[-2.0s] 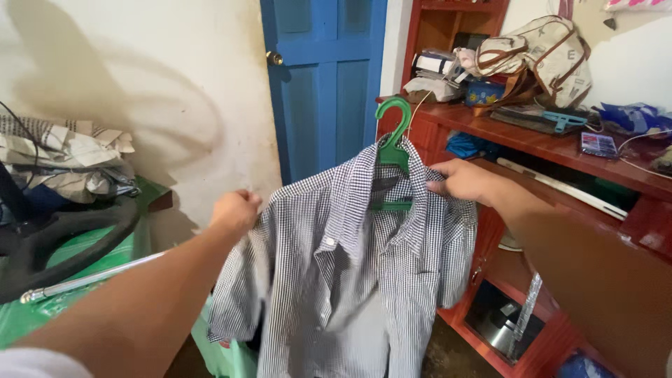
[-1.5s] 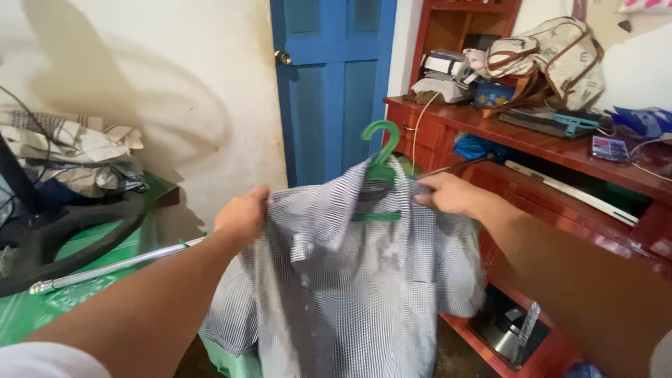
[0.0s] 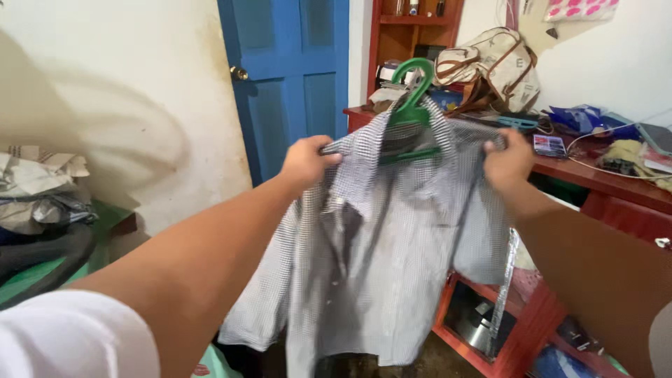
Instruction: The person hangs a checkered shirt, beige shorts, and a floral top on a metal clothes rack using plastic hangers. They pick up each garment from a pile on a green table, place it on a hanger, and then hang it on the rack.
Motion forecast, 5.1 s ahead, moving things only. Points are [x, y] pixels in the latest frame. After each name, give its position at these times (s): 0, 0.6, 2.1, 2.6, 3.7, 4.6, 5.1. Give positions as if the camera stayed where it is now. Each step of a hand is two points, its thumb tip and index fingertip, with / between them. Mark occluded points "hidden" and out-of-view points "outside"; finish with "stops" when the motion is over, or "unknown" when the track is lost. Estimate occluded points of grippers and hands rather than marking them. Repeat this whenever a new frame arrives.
checkered short-sleeved shirt: [378, 231] [333, 248] [318, 267] [323, 263] [303, 275] [353, 281] [373, 280]
green plastic hanger: [410, 113] [310, 133] [319, 152] [324, 153] [312, 157] [345, 179] [357, 181]
left hand: [340, 157]/[334, 150] [254, 177]/[253, 172] [258, 190]/[245, 172] [273, 185]/[273, 176] [261, 186]/[261, 184] [317, 217]/[314, 203] [320, 251]/[323, 243]
right hand: [486, 142]/[499, 132] [430, 142]/[427, 141] [376, 175]/[376, 163] [378, 176]/[378, 165] [341, 206]/[328, 188] [385, 211]/[386, 206] [399, 210]/[402, 205]

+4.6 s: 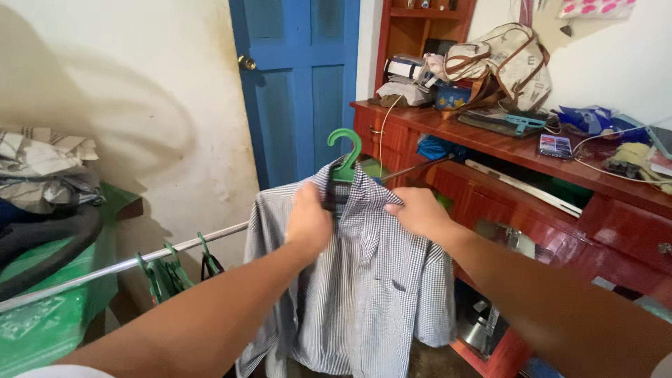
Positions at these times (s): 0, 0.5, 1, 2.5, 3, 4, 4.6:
checkered short-sleeved shirt: [349, 275] [369, 275] [336, 292] [238, 288] [238, 288] hidden hidden
green plastic hanger: [344, 172] [358, 175] [306, 211] [207, 245] [207, 245] hidden hidden
left hand: [317, 210]/[314, 196] [319, 244]/[322, 237] [261, 265]/[265, 258] [172, 238]/[156, 191] [140, 259]/[117, 215] outside unknown
right hand: [385, 206]/[387, 202] [400, 207]/[403, 202] [344, 245]/[358, 234] [227, 224]/[228, 190] [203, 238]/[195, 202] outside outside

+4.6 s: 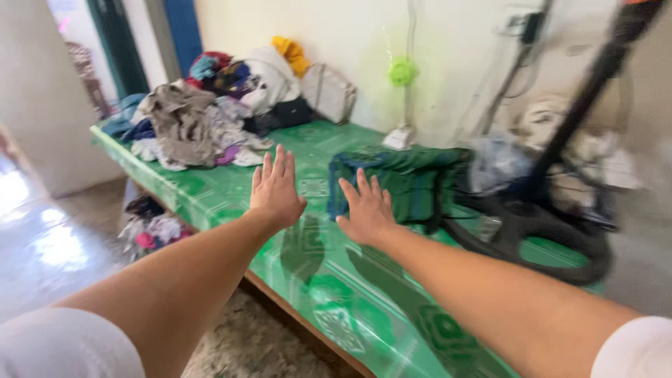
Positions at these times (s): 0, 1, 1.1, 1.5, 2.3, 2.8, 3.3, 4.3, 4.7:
beige shorts: [181, 124] [181, 124] [181, 124] [181, 124] [221, 109] [251, 146] [252, 158] [257, 145] [265, 149]
left hand: [301, 201]/[287, 152] [235, 140]/[234, 106] [235, 136]/[235, 103] [238, 131]/[241, 100] [253, 121]/[255, 109] [270, 119]/[270, 128] [259, 132]/[266, 131] [254, 138]/[258, 124] [251, 150]/[261, 146]
right hand: [339, 222]/[343, 179] [253, 153]/[261, 124] [252, 152]/[261, 124] [255, 143]/[263, 117] [276, 108]/[277, 112] [248, 131]/[251, 131] [270, 171]/[288, 174] [273, 165]/[291, 164] [299, 173]/[307, 173]

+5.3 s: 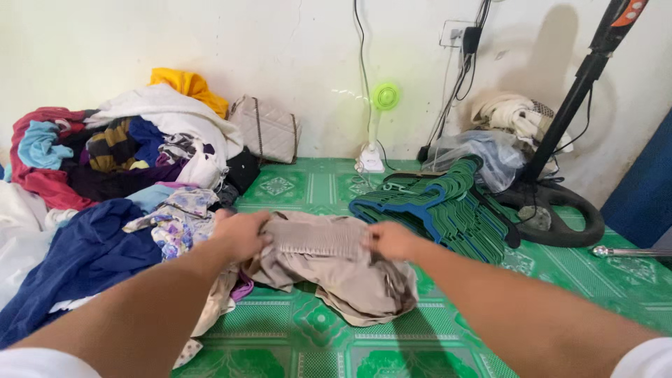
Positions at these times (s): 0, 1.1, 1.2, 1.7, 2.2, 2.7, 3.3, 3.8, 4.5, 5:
beige shorts: [331, 262] [342, 263] [344, 264] [350, 270] [348, 273] [349, 284] [342, 284] [354, 287] [346, 291] [340, 281]
left hand: [269, 241]/[268, 222] [311, 233]/[298, 233] [307, 236]/[303, 230] [323, 246]/[321, 231] [332, 235]/[325, 228] [333, 231]/[330, 230] [312, 232]/[299, 225] [314, 263]/[305, 245] [339, 229]/[325, 227] [299, 241]/[285, 227]
right hand: [360, 248]/[366, 246] [384, 213]/[385, 212] [385, 220]/[388, 220] [343, 230]/[350, 234] [351, 247]/[352, 241] [349, 252]/[348, 221] [358, 231]/[372, 229] [358, 223]/[358, 219] [352, 227]/[355, 220] [365, 208]/[367, 208]

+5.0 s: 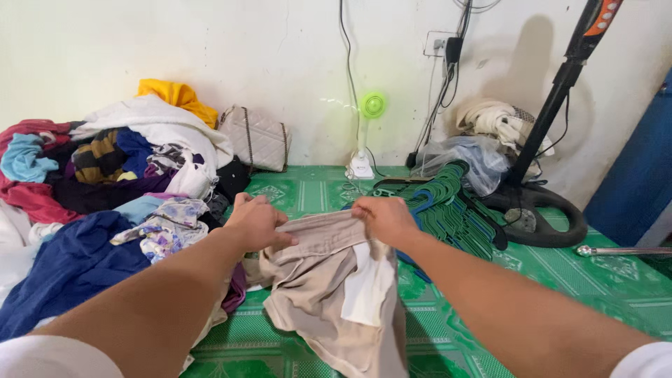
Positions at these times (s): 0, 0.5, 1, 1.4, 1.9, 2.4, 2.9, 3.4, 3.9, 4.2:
beige shorts: [331, 283] [338, 288] [339, 269] [322, 270] [304, 264] [320, 269] [306, 266] [322, 253] [314, 247] [310, 256]
left hand: [290, 246]/[276, 232] [316, 235]/[300, 232] [288, 238]/[272, 234] [289, 203]/[278, 215] [259, 190]/[266, 199] [287, 222]/[295, 240] [259, 197]/[274, 207] [256, 206]/[266, 214] [279, 208]/[283, 210] [272, 225]/[286, 224]
right hand: [354, 211]/[357, 211] [348, 253]/[348, 232] [383, 215]/[384, 211] [327, 290]/[319, 265] [314, 271]/[322, 247] [352, 222]/[352, 216] [346, 279]/[350, 285] [381, 211]/[381, 217] [363, 237]/[371, 226] [359, 262]/[349, 255]

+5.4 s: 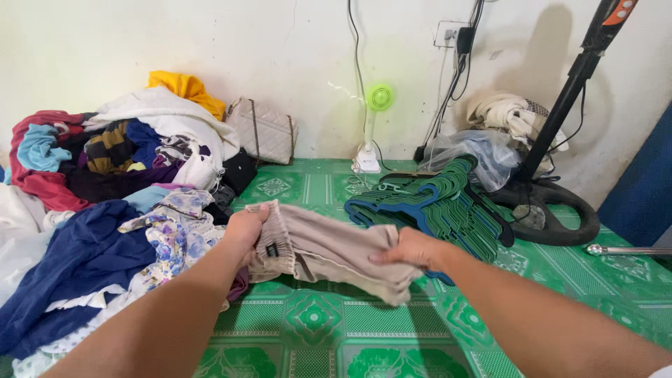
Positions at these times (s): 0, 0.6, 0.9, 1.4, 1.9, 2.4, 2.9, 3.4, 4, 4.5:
beige shorts: [328, 252] [317, 249] [320, 241] [320, 269] [320, 254] [313, 266] stops
left hand: [266, 205]/[275, 207] [275, 215]/[265, 214] [272, 213]/[259, 223] [285, 264]/[286, 269] [280, 196]/[296, 204] [276, 205]/[287, 215] [273, 233]/[272, 243] [309, 241]/[297, 223] [273, 269]/[282, 232] [238, 242]/[241, 233]
right hand: [372, 259]/[370, 250] [364, 281]/[354, 262] [384, 206]/[374, 205] [366, 240]/[360, 242] [333, 278]/[352, 295] [329, 286]/[337, 310] [372, 219]/[369, 227] [346, 225]/[340, 222] [375, 229]/[370, 220] [379, 255]/[381, 242]

